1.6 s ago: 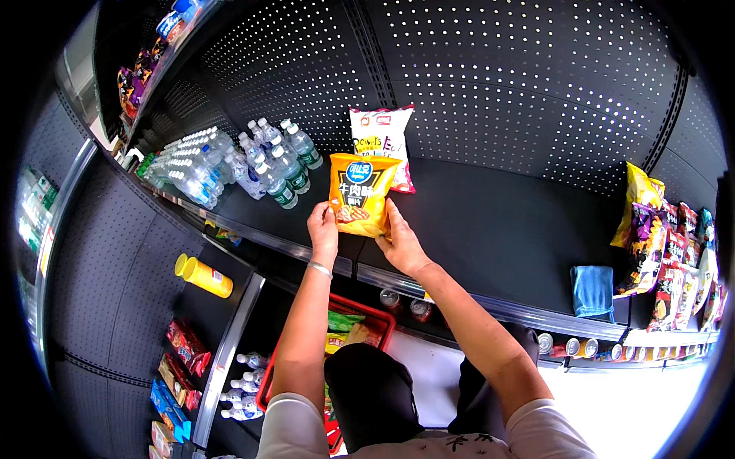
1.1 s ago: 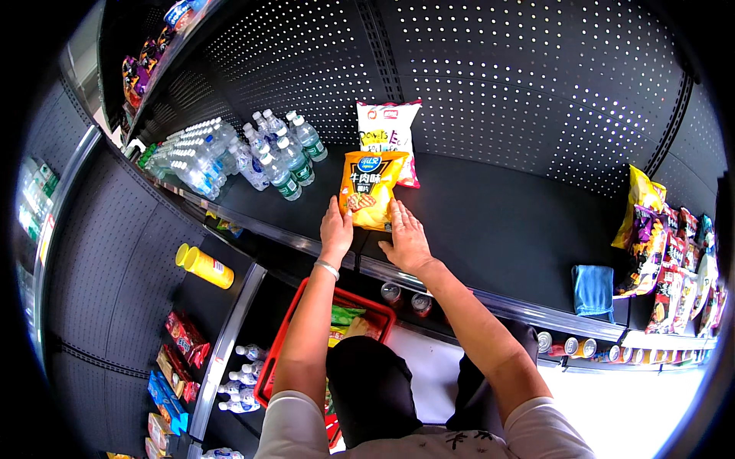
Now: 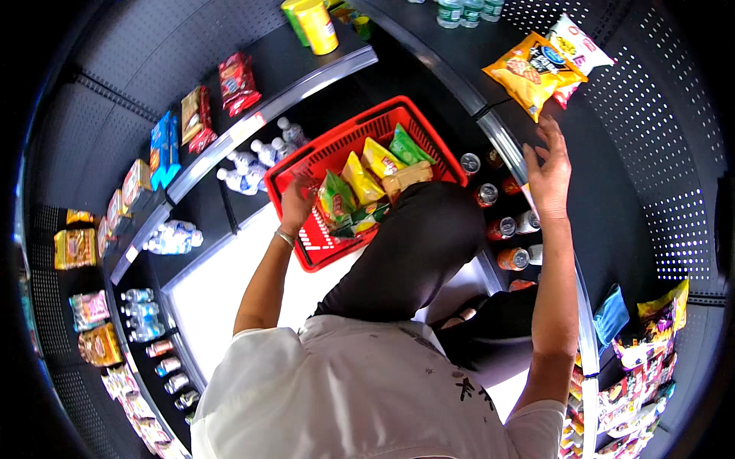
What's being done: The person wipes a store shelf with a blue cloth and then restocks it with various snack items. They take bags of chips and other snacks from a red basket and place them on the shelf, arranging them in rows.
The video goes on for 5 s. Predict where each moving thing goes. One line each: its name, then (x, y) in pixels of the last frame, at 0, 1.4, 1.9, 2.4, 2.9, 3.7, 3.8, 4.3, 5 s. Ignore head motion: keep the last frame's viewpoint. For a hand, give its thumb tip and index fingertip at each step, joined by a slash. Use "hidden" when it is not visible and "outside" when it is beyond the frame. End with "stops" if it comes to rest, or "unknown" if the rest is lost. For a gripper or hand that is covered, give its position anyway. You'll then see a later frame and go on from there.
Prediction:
dark green and white Lay's bag: (363, 219) (429, 111) (605, 110) (606, 132) (609, 130) (611, 130) (610, 126) (607, 119) (613, 125)
left hand: (317, 192)/(314, 179) (394, 106)/(402, 87) (585, 78)/(577, 69) (593, 138)/(586, 123) (576, 137)/(577, 114) (571, 132)/(570, 116) (569, 131)/(568, 114) (570, 131)/(569, 107) (414, 171)/(422, 147)
right hand: (528, 147)/(543, 119) (501, 167)/(519, 129) (596, 145)/(606, 140) (597, 160)/(613, 166) (600, 162)/(616, 164) (596, 162)/(610, 165) (596, 160)/(610, 161) (593, 158)/(614, 159) (605, 152)/(621, 144)

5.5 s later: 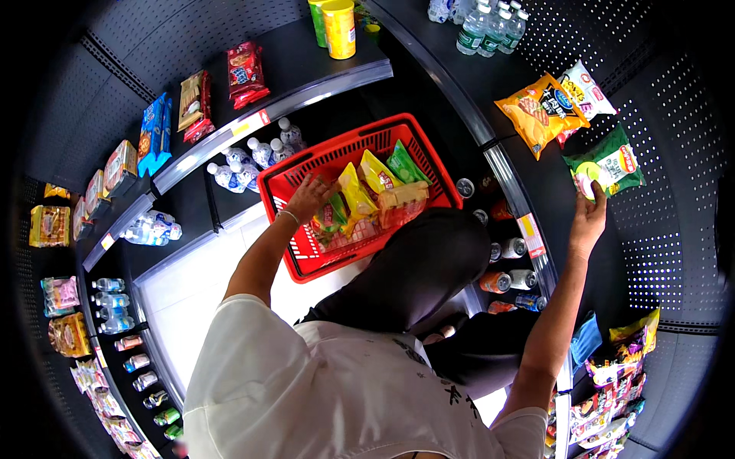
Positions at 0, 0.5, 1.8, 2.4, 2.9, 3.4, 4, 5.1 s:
dark green and white Lay's bag: (606, 165) (606, 167) (624, 163) stops
light green Lay's bag: (330, 215) (318, 218) (587, 219) (589, 172) (586, 180) stops
left hand: (319, 204)/(336, 186) (307, 202)/(317, 195) (578, 150)/(574, 143) (573, 155)/(565, 149) (548, 174)/(546, 154) (549, 179)/(550, 156) (547, 168)/(542, 149) (338, 212)/(325, 187)
right hand: (582, 193)/(596, 183) (578, 192)/(591, 180) (615, 203)/(613, 203) (572, 188)/(588, 188) (570, 191)/(585, 202) (569, 193)/(584, 203) (586, 204)/(601, 214) (614, 223)/(623, 222)

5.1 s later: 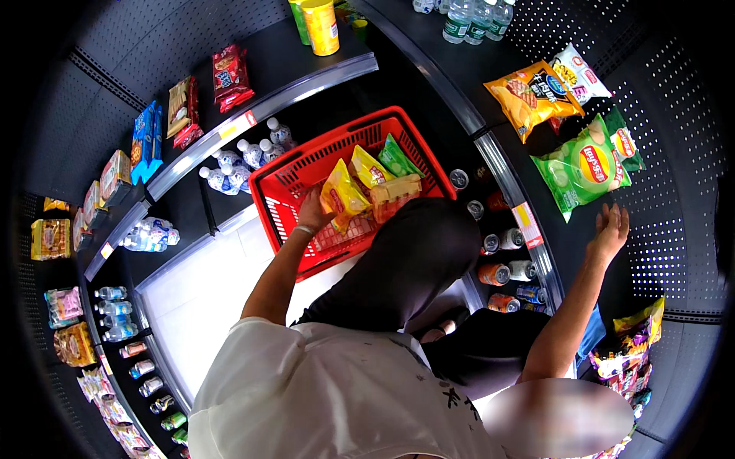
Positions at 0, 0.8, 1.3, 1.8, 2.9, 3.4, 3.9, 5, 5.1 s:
yellow Lay's bag: (342, 195) (333, 212) (335, 211) (484, 131) (627, 201) (615, 227) (614, 217) stops
left hand: (331, 209)/(316, 185) (320, 182)/(322, 179) (315, 187)/(319, 185) (426, 69)/(437, 50) (622, 193)/(620, 177) (601, 232)/(605, 210) (606, 224)/(604, 206) (574, 246)/(587, 219) (574, 247)/(587, 220)
right hand: (613, 207)/(623, 207) (606, 203)/(614, 196) (608, 205)/(611, 195) (531, 192)/(558, 155) (628, 217)/(624, 214) (644, 244)/(636, 240) (621, 233)/(619, 225) (607, 233)/(616, 237) (608, 234)/(617, 238)

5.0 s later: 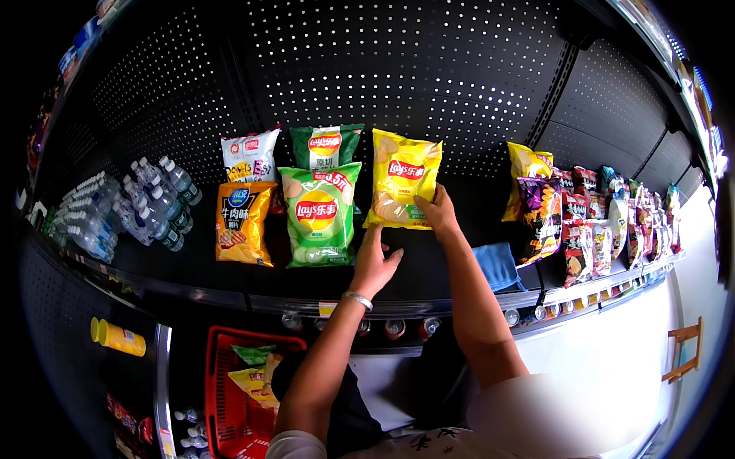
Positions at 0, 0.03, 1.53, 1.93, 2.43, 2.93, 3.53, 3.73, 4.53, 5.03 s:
yellow Lay's bag: (404, 179) (405, 178) (399, 152) stops
tan pack of biscuit rolls: (270, 386) (270, 386) (270, 386) (270, 386) (277, 378) (253, 393) (383, 281) (416, 228) (396, 217) (398, 214)
left hand: (401, 252)/(383, 223) (402, 251)/(384, 223) (310, 293)/(294, 262) (273, 411)/(258, 408) (292, 379)/(273, 373) (258, 397)/(239, 387) (316, 258)/(300, 218) (373, 226)/(354, 195) (378, 253)/(359, 226) (345, 269)/(336, 251)
right hand: (414, 195)/(427, 182) (416, 195)/(428, 181) (443, 181)/(452, 170) (385, 217)/(381, 195) (408, 279)/(402, 268) (423, 283)/(417, 272) (404, 309)/(414, 249) (425, 241)/(426, 216) (408, 226)/(426, 214) (435, 211)/(447, 199)

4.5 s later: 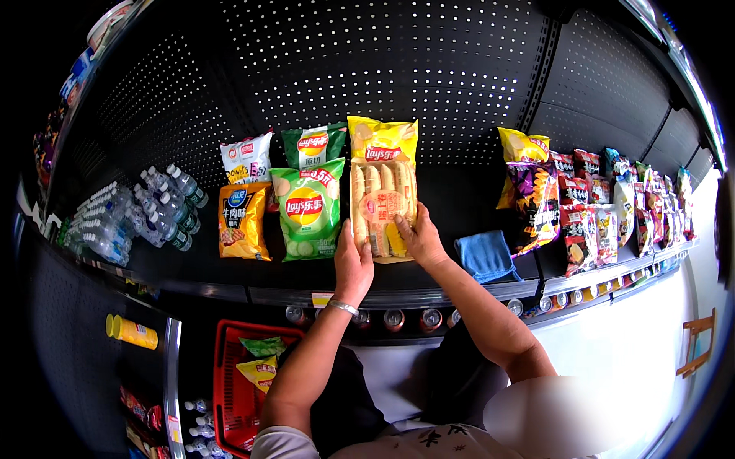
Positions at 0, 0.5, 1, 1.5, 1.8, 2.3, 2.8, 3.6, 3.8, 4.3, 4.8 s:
yellow Lay's bag with red promo corner: (260, 373) (260, 373) (260, 373) (262, 376) (262, 380) (206, 350) (349, 274) (450, 174) (458, 159) (447, 163) (453, 169)
left hand: (367, 245)/(347, 219) (328, 260)/(319, 243) (278, 397)/(257, 395) (254, 368)/(252, 369) (254, 380)/(253, 382) (191, 335)/(186, 325) (318, 276)/(293, 230) (367, 234)/(369, 226) (378, 246)/(381, 242) (384, 265)/(382, 258) (383, 266)/(382, 261)
right hand: (396, 217)/(416, 204) (423, 201)/(436, 189) (463, 190)/(466, 172) (451, 193)/(451, 174) (439, 196)/(437, 177) (351, 291)/(347, 253) (360, 264)/(363, 229) (478, 180)/(471, 176) (485, 158)/(480, 161) (471, 159)/(471, 160) (466, 187)/(486, 171)

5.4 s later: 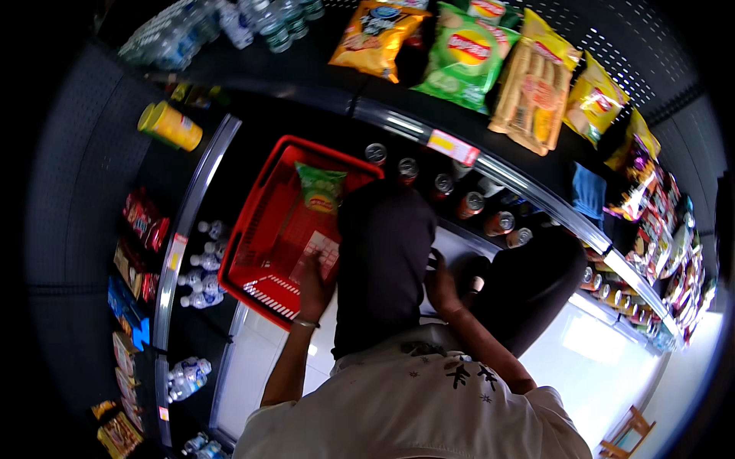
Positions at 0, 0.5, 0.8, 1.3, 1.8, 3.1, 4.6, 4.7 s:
green Lay's chip bag: (320, 187) (320, 187) (320, 187) (317, 194) (315, 199) (317, 196) (414, 240) (413, 240)
red shopping basket: (289, 232) (296, 223) (293, 222) (259, 237) (290, 243) (287, 238) (396, 294) (396, 294)
small wooden stool: hidden (427, 314) (434, 319) (424, 320) (455, 338) (510, 360) stops
left hand: (334, 265)/(321, 247) (353, 277)/(349, 267) (346, 279)/(341, 273) (317, 297)/(310, 290) (303, 297)/(299, 290) (326, 268)/(325, 264) (432, 246)/(436, 226) (432, 247)/(435, 231)
right hand: (423, 271)/(432, 248) (413, 335)/(408, 325) (413, 342)/(409, 334) (398, 347)/(394, 342) (444, 371)/(444, 371) (595, 310)/(594, 295) (577, 283)/(575, 266) (578, 280)/(576, 262)

